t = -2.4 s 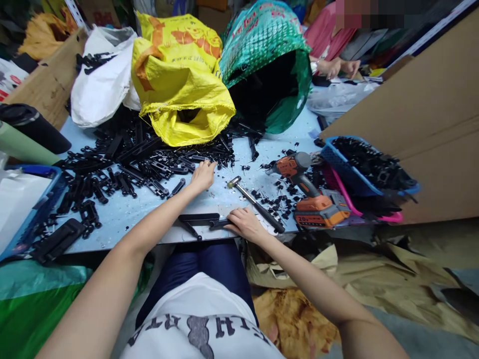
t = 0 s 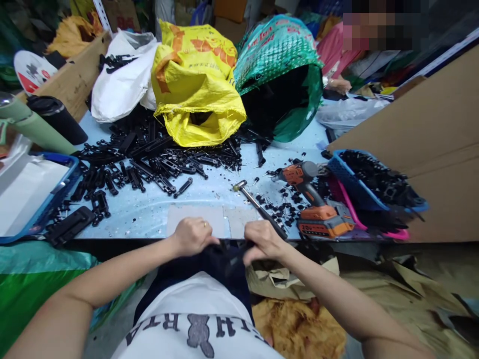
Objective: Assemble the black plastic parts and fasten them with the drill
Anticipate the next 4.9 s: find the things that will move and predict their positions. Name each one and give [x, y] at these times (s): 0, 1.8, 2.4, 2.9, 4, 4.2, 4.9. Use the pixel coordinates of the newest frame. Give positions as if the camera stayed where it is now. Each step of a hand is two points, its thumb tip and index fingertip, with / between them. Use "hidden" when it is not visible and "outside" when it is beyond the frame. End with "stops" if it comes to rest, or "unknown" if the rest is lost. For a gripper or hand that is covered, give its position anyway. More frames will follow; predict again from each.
black plastic base plate: [225, 255] [187, 177] stops
black plastic base plate: hidden [194, 205] [206, 207] [198, 196] [193, 214] [191, 216] [206, 215]
short black plastic link: hidden hidden [190, 205] [194, 199] hidden hidden [196, 225]
left hand: [219, 240]/[210, 240] [139, 180]/[134, 177] [195, 205]/[198, 194] [192, 201]/[194, 188] [210, 221]/[212, 212] [215, 235]/[210, 215] [221, 167]/[223, 166]
right hand: [244, 262]/[248, 244] [196, 213]/[200, 195] [207, 199]/[200, 187] [199, 205]/[195, 188] [224, 235]/[229, 229] [222, 229]/[226, 224] [233, 226]/[235, 220]

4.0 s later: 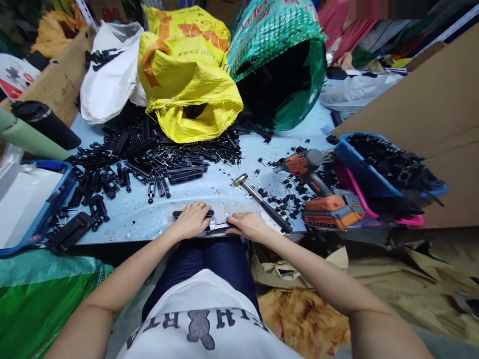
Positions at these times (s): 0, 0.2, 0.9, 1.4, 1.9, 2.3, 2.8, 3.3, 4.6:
black plastic base plate: [193, 213] [191, 216] [206, 214] [206, 214] [204, 213] [204, 212] [205, 213] [214, 212] [194, 236]
long black plastic arm: [221, 227] [217, 225] [227, 220] [223, 223] [223, 223] [223, 223] [223, 223] [225, 220] hidden
left hand: [211, 220]/[212, 210] [217, 234]/[210, 213] [219, 163]/[221, 161] [208, 181]/[208, 180] [188, 208]/[185, 212] [190, 208]/[189, 205] [196, 213]/[194, 202] [217, 221]/[208, 211] [188, 225]/[183, 231]
right hand: [226, 233]/[231, 227] [223, 228]/[227, 222] [235, 224]/[237, 217] [247, 176]/[247, 175] [225, 214]/[223, 212] [225, 213]/[223, 211] [225, 225]/[220, 213] [228, 224]/[237, 215] [193, 245]/[185, 232]

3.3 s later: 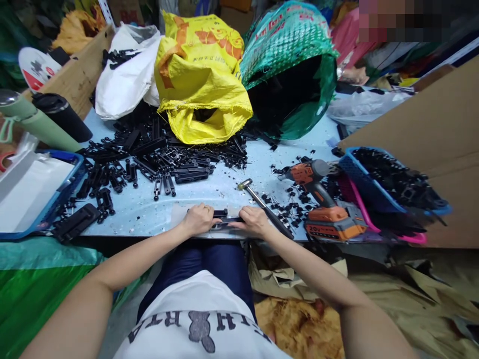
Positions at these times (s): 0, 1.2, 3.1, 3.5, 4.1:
black plastic base plate: [217, 213] [198, 235] [200, 187] stops
black plastic base plate: hidden hidden hidden [204, 121] [204, 199]
left hand: [221, 223]/[212, 213] [192, 225]/[187, 230] [154, 152]/[150, 146] [131, 136]/[125, 132] [160, 188]/[157, 185]
right hand: [231, 226]/[240, 219] [196, 244]/[190, 231] [198, 115]/[199, 117] [207, 120]/[205, 124] [210, 199]/[211, 187]

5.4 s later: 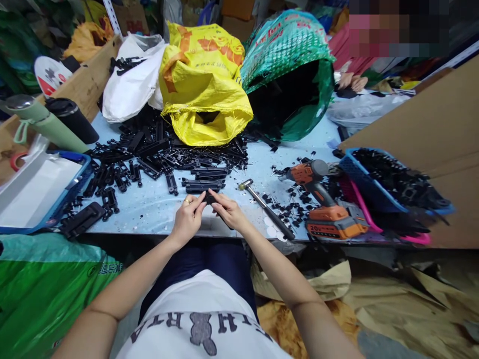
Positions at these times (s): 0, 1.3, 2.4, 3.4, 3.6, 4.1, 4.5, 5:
black plastic base plate: [209, 198] [209, 212] [203, 212] [202, 212] [202, 212] [199, 214] [204, 211] [204, 211]
short black plastic link: [202, 202] [194, 220] hidden hidden hidden hidden [207, 226] [207, 226]
long black plastic arm: hidden hidden [232, 200] [225, 228] [221, 227] [222, 221] [229, 226] [236, 228]
left hand: [204, 204]/[207, 192] [197, 223]/[199, 213] [205, 214]/[213, 208] [215, 216]/[220, 209] [218, 220]/[221, 210] [222, 228]/[216, 213] [236, 205]/[237, 197] [233, 187]/[231, 187]
right hand: [213, 206]/[207, 190] [239, 142]/[243, 137] [239, 212]/[243, 210] [231, 233]/[234, 227] [229, 231]/[233, 227] [229, 223]/[232, 220] [236, 229]/[238, 224] [269, 198]/[266, 196]

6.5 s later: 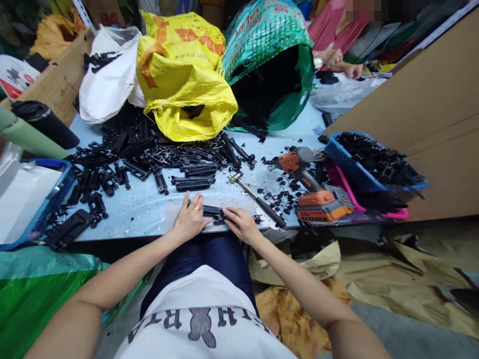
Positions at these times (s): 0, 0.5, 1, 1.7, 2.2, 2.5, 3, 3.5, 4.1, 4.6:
black plastic base plate: [210, 209] [204, 213] [201, 213] [233, 303] [199, 208] [201, 190] [191, 194] stops
long black plastic arm: [222, 221] [222, 221] [222, 221] [249, 305] hidden hidden hidden hidden hidden hidden
black plastic base plate: hidden hidden hidden hidden hidden hidden hidden [170, 161] [214, 206] [209, 201]
left hand: [213, 222]/[211, 204] [216, 230]/[214, 219] [198, 227]/[197, 225] [206, 291]/[215, 279] [207, 215]/[208, 202] [200, 193]/[197, 176] [113, 150]/[109, 145] [145, 175]/[139, 178] [194, 203]/[198, 191] [199, 204]/[200, 187]
right hand: [227, 223]/[222, 211] [222, 220]/[217, 209] [192, 222]/[187, 210] [253, 288]/[232, 276] [207, 156]/[206, 154] [195, 125]/[194, 120] [141, 152]/[134, 146] [159, 168]/[163, 156] [207, 201]/[203, 189] [209, 208]/[207, 188]

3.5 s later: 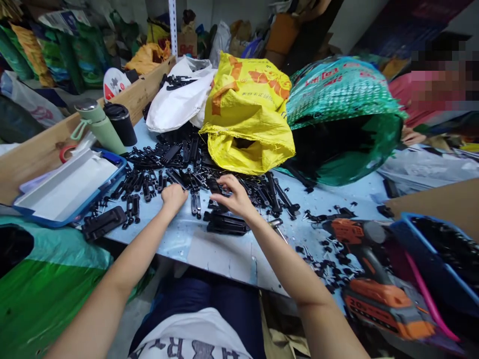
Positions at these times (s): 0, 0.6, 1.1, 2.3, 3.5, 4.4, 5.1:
black plastic base plate: [215, 187] [249, 256] [254, 254] [226, 255] [220, 254] [235, 250] [235, 250]
short black plastic link: hidden [234, 242] [249, 254] hidden hidden [221, 258] [221, 258]
long black plastic arm: hidden hidden hidden [301, 197] [245, 268] [259, 269] [259, 269]
left hand: [184, 191]/[177, 191] [234, 246]/[241, 232] [245, 254]/[251, 235] [243, 260]/[249, 244] [241, 276]/[243, 256] [223, 179]/[223, 177] [219, 241]/[223, 234]
right hand: [211, 197]/[215, 185] [247, 247]/[243, 229] [253, 261]/[254, 235] [309, 210]/[311, 202] [256, 279]/[257, 272] [274, 214]/[273, 214] [264, 252]/[265, 249]

